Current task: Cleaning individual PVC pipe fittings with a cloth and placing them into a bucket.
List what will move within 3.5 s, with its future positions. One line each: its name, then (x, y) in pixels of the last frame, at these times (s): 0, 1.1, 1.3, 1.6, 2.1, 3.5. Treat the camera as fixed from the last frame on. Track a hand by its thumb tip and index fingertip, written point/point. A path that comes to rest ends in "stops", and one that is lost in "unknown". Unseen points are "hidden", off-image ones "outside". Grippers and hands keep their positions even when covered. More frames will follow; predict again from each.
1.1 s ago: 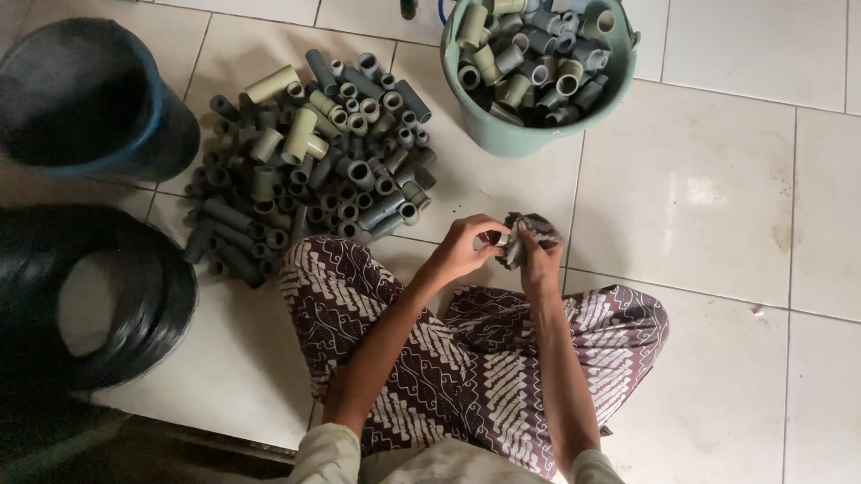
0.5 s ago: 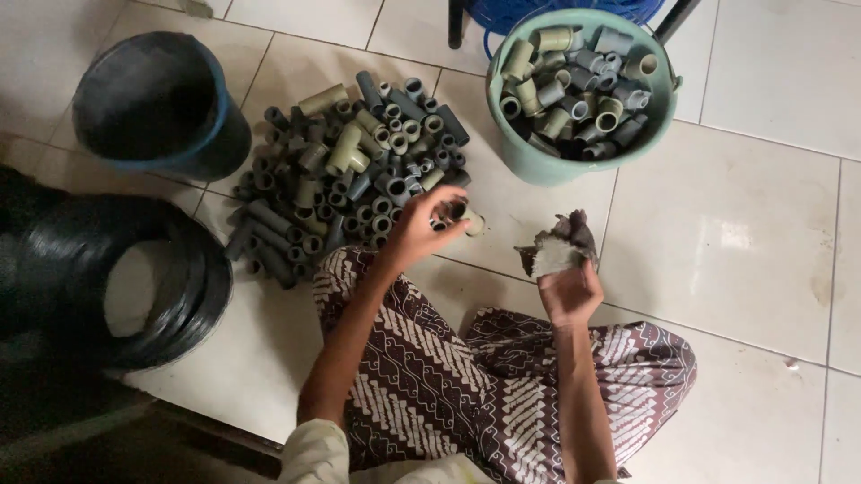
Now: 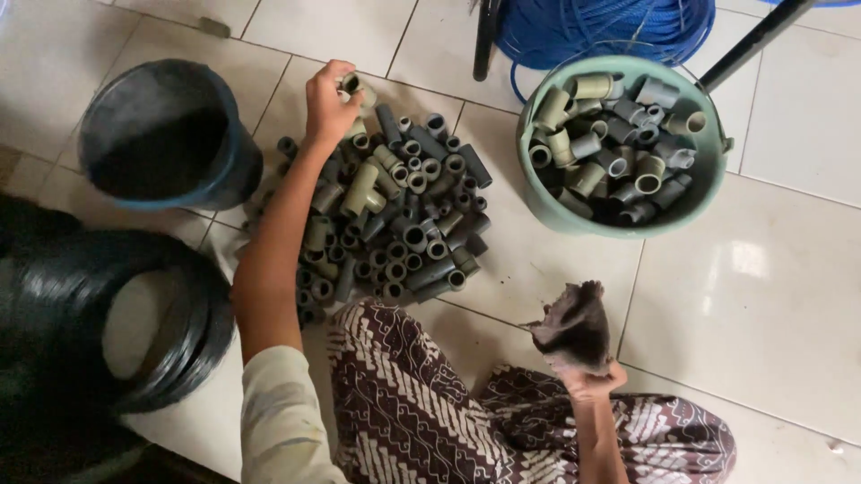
dark gray cloth: (574, 327) (553, 318) (553, 316) (559, 305) (556, 313) (572, 322)
short gray-beige PVC fitting: (355, 89) hidden hidden (375, 122) stops
left hand: (364, 89)/(356, 69) (379, 119)/(371, 81) (389, 103)/(387, 75) (530, 298)/(532, 275) (555, 341)/(557, 327) (543, 312)/(529, 310)
right hand: (604, 318)/(592, 335) (577, 347)/(579, 367) (580, 351)/(574, 347) (576, 327)/(557, 319) (579, 325)/(551, 337) (599, 322)/(584, 313)

